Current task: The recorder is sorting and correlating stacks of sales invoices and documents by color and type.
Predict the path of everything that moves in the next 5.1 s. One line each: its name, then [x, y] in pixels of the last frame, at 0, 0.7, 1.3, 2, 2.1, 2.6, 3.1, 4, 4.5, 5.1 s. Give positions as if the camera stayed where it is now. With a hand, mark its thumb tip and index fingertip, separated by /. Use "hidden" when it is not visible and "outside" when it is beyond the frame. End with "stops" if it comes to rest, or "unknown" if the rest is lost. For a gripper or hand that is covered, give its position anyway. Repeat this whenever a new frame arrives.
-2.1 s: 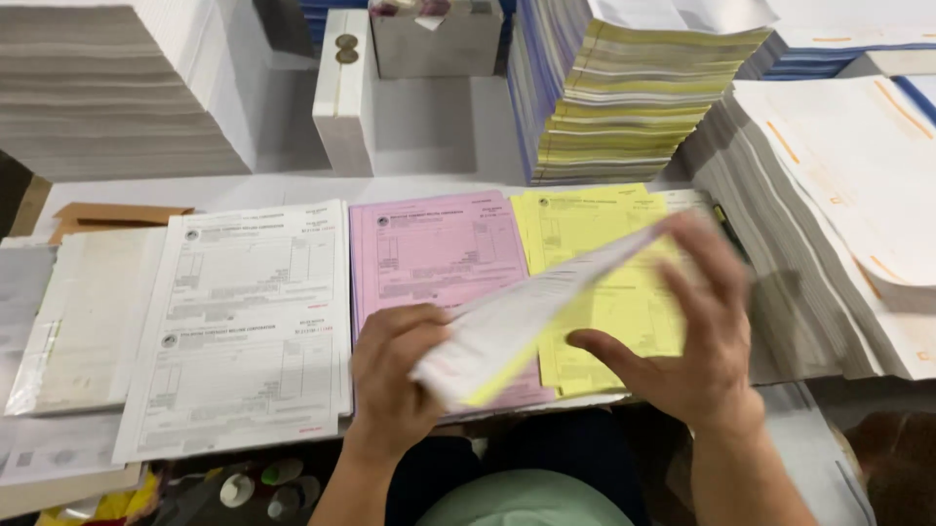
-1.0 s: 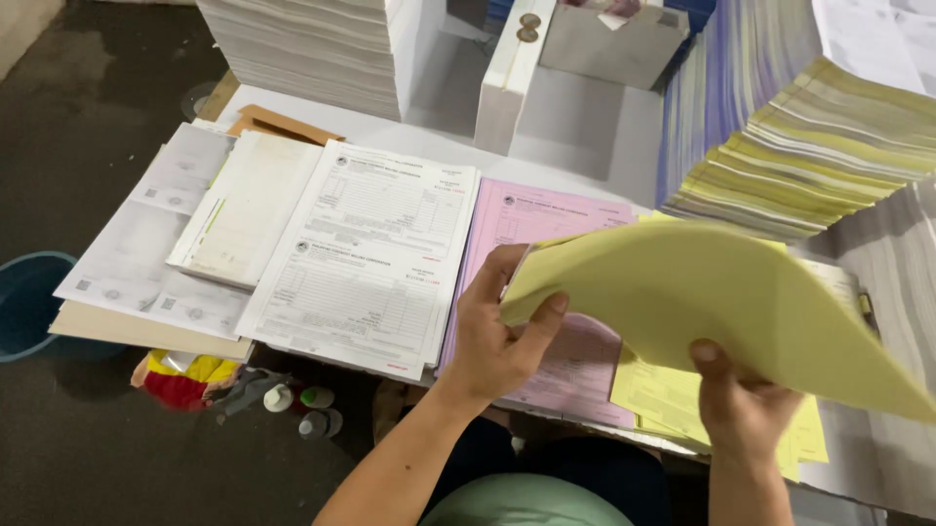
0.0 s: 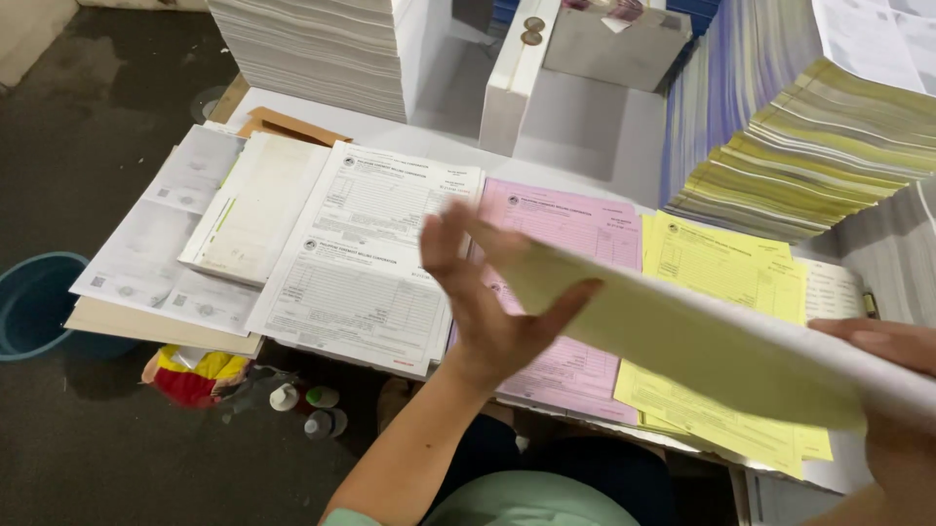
collated invoice bundle with yellow back: [687, 336] [681, 321] [660, 322] [716, 304] [707, 297] [708, 288] [694, 237] [612, 133] [604, 139] [596, 131]
left hand: [597, 283]/[564, 243] [519, 291]/[512, 275] [553, 293]/[558, 289] [578, 303]/[584, 280] [566, 318]/[569, 294] [548, 319]/[557, 307] [545, 310]/[544, 300] [561, 321]/[563, 304] stops
right hand: [845, 375]/[857, 333] [723, 357]/[745, 338] [753, 352]/[818, 314] [742, 344]/[768, 323] [705, 351]/[726, 337] [673, 344]/[686, 334] [667, 335]/[670, 326] [644, 161]/[656, 162] [631, 164]/[670, 145] [625, 152]/[651, 115]

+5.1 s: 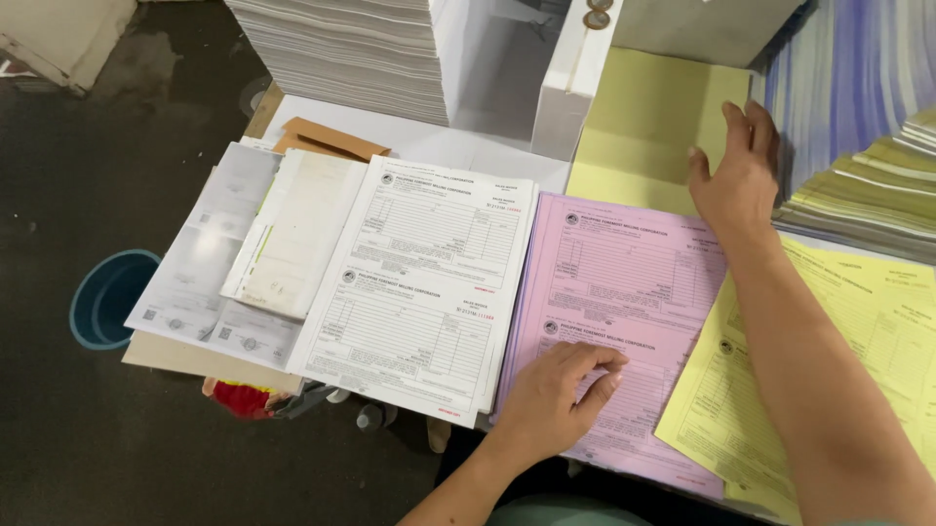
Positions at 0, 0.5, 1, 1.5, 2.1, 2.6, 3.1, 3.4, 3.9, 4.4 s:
yellow invoice sheet: [753, 373] [809, 375] [853, 405] [827, 384] stops
left hand: [618, 380]/[616, 364] [622, 383]/[621, 363] [628, 384]/[625, 366] [628, 399]/[624, 347] [605, 380]/[613, 335] [607, 382]/[615, 337] [606, 364]/[614, 333] [604, 362]/[614, 336] [603, 372]/[613, 338] [597, 381]/[609, 339]
right hand: [694, 155]/[731, 111] [662, 393]/[671, 344] [735, 454]/[745, 434] [743, 445]/[767, 376] [615, 387]/[631, 325] [616, 387]/[629, 329] [623, 388]/[634, 338] [621, 388]/[631, 338] [621, 392]/[628, 342] [609, 389]/[622, 339]

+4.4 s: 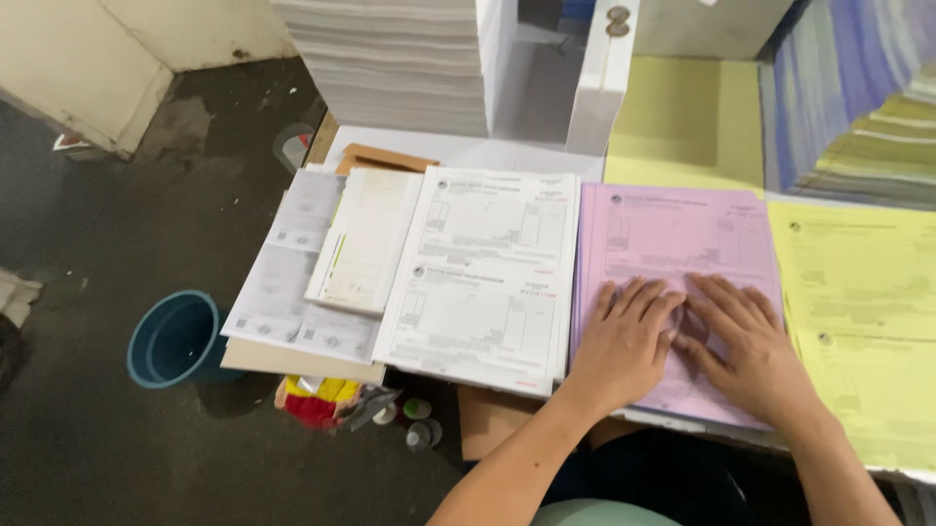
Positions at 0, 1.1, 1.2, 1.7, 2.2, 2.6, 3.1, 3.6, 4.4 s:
left hand: [671, 334]/[677, 294] [665, 341]/[680, 294] [664, 342]/[679, 295] [674, 340]/[684, 294] [683, 333]/[693, 289] [685, 326]/[699, 265] [699, 318]/[699, 267] [705, 322]/[705, 269] [711, 324]/[700, 266]
right hand: [683, 343]/[689, 295] [689, 343]/[693, 292] [686, 342]/[692, 293] [694, 344]/[701, 293] [708, 342]/[715, 289] [759, 291]/[762, 241] [700, 307]/[704, 257] [712, 307]/[721, 266] [726, 292]/[729, 266]

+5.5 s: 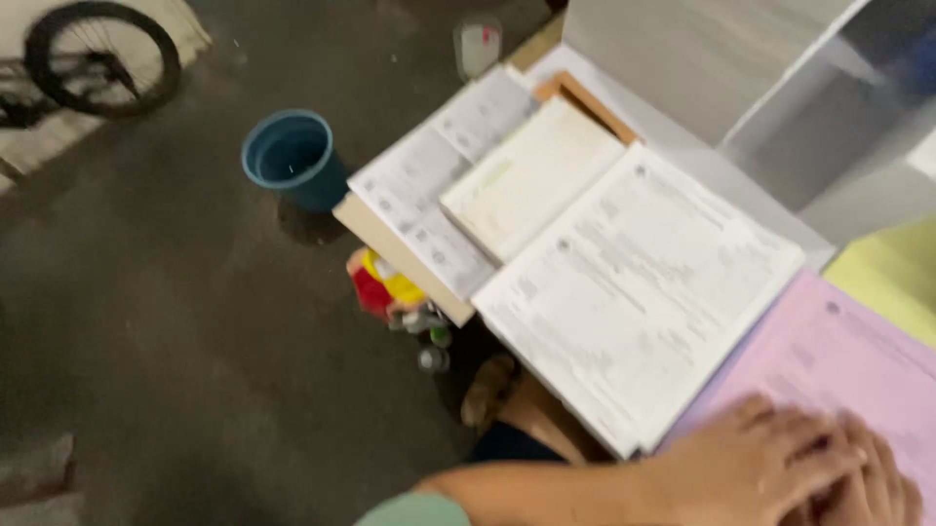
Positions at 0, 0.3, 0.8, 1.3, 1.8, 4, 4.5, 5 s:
invoice set with white top sheet: [641, 292] [641, 292] [641, 292] [627, 258] [719, 320] outside outside outside
bunch of white invoice sheets: hidden hidden hidden hidden hidden [686, 201] [741, 274] [601, 135]
white invoice sheet: hidden hidden hidden hidden hidden [674, 309] [706, 345] [665, 330]
left hand: [799, 488]/[856, 438] [799, 465]/[852, 424] [592, 367]/[628, 366] [466, 325]/[478, 314] [535, 357]/[541, 338] [568, 262]/[603, 229] [614, 335]/[662, 302] [573, 296]/[492, 170]
right hand: [788, 426]/[833, 397] [790, 448]/[838, 419] [711, 383]/[738, 338] [558, 368]/[561, 332] [658, 462]/[676, 452] outside unknown

